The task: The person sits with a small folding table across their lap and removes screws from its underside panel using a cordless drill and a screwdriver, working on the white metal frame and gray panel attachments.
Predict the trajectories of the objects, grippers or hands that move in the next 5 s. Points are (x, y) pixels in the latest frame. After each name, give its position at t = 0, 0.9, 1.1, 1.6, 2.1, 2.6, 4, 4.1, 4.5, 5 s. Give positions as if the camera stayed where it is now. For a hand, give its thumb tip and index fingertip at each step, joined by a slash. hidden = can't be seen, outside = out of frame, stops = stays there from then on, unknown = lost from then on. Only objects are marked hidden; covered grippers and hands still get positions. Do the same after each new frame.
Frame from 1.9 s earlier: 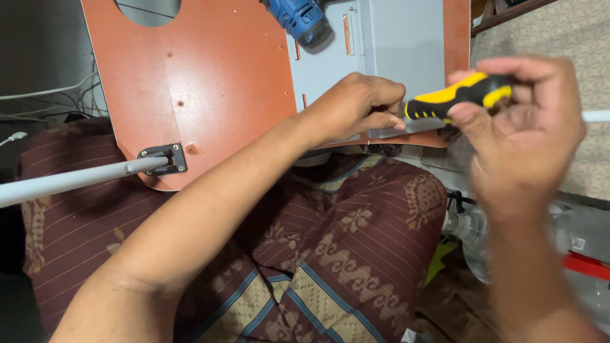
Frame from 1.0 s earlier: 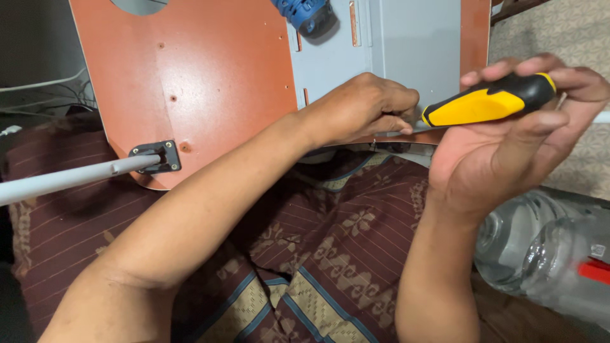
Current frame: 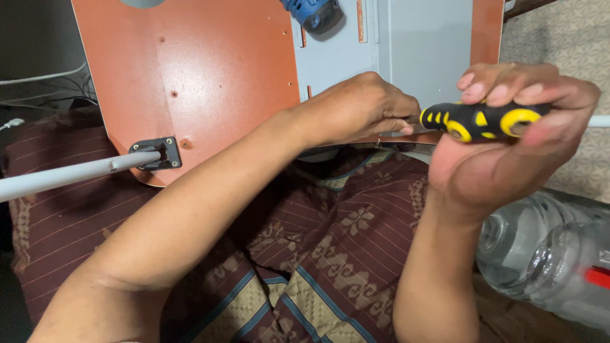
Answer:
yellow and black screwdriver: (469, 121) (476, 120) (484, 128) (442, 128) (488, 118) (488, 123) (449, 124) (448, 122) (450, 125) (433, 123)
left hand: (410, 134)/(406, 124) (416, 141)/(404, 116) (416, 142)/(410, 123) (410, 142)/(411, 130) (417, 136)/(408, 125) (419, 141)/(404, 122) (395, 140)/(401, 128) (395, 140)/(401, 127) (394, 134)/(391, 126) (406, 118)/(424, 95)
right hand: (585, 144)/(534, 115) (586, 148)/(514, 132) (598, 115)/(516, 116) (518, 132)/(473, 148) (535, 136)/(542, 107) (589, 117)/(515, 111) (408, 131)/(443, 112) (408, 130)/(438, 113) (423, 129)/(425, 112) (402, 125)/(411, 118)

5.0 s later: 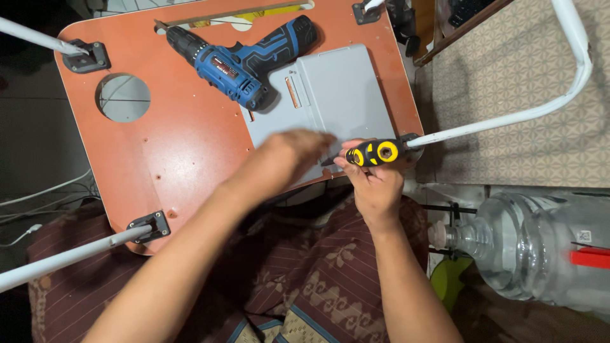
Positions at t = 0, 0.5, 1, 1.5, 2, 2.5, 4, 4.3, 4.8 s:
yellow and black screwdriver: (364, 154) (378, 157) (395, 161) hidden hidden hidden (193, 138) (208, 136) (206, 136)
blue cordless drill: (242, 65) (242, 65) (242, 65) (242, 65) (242, 65) (242, 65) (242, 65) (241, 64) (359, 75)
left hand: (333, 156)/(340, 137) (359, 164)/(407, 130) (387, 171)/(385, 147) (374, 172)/(407, 136) (385, 162)/(384, 131) (393, 160)/(380, 140) (202, 131)/(175, 115) (218, 142)/(188, 114) (218, 133)/(180, 101)
right hand: (341, 161)/(347, 154) (341, 151)/(352, 133) (345, 159)/(340, 142) (338, 159)/(347, 138) (331, 164)/(337, 141) (344, 170)/(340, 147) (278, 115)/(274, 90) (270, 73)/(229, 44) (335, 116)/(341, 105)

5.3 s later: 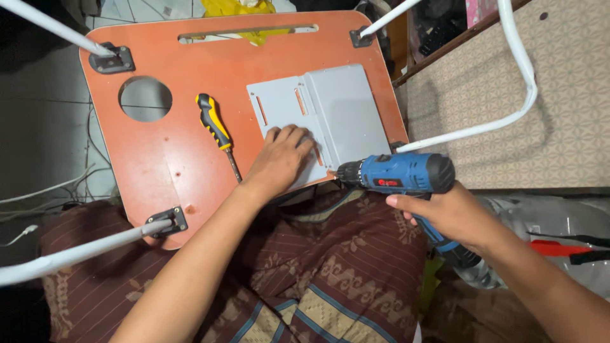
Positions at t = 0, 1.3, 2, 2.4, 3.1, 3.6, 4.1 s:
blue cordless drill: (410, 184) (391, 165) stops
left hand: (309, 160)/(312, 140) (301, 73)/(291, 80) stops
right hand: (390, 201)/(390, 189) (381, 191)/(379, 182) (381, 189)/(384, 182) (383, 190)/(387, 189) (381, 189)/(384, 178) (382, 192)/(385, 190) (381, 191)/(384, 187)

